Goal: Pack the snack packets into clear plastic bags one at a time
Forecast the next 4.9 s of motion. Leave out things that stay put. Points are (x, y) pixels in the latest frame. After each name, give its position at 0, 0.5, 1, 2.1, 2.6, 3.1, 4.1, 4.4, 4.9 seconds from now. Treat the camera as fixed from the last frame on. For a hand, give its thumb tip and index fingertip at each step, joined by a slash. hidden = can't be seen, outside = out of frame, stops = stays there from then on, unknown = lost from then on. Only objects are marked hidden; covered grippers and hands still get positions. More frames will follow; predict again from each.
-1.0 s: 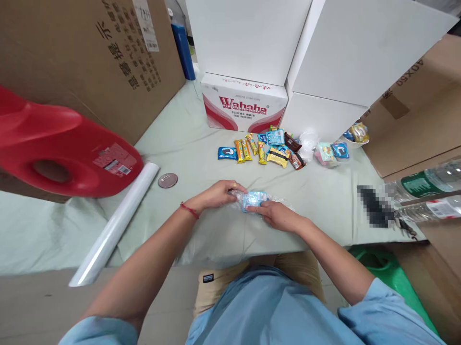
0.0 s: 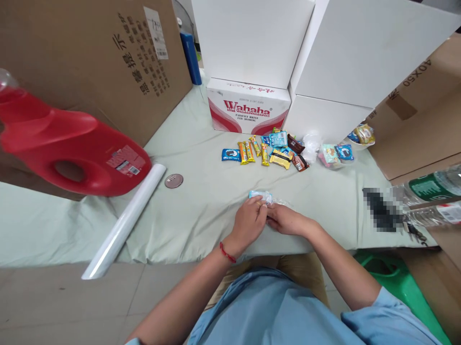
light blue snack packet in clear plastic: (261, 198) (262, 201) (253, 197) (339, 151) (339, 159) (338, 158) (333, 156) stops
crumpled clear plastic bag: (310, 154) (310, 154) (310, 154) (310, 154) (310, 154) (312, 153) (276, 198) (275, 201) (282, 201)
left hand: (263, 206)/(269, 204) (260, 220)/(268, 208) (266, 235)/(272, 224) (235, 233)/(245, 225) (235, 232)/(245, 225) (235, 232)/(243, 226) (280, 202)/(275, 201) (275, 202)/(268, 206) (268, 198)/(264, 197)
right hand: (268, 221)/(257, 220) (285, 209)/(285, 209) (251, 196)/(255, 196) (347, 143)/(348, 140) (347, 158)/(348, 157) (325, 150)/(321, 147) (284, 202)/(286, 200) (281, 208)/(282, 201) (295, 201)/(297, 203)

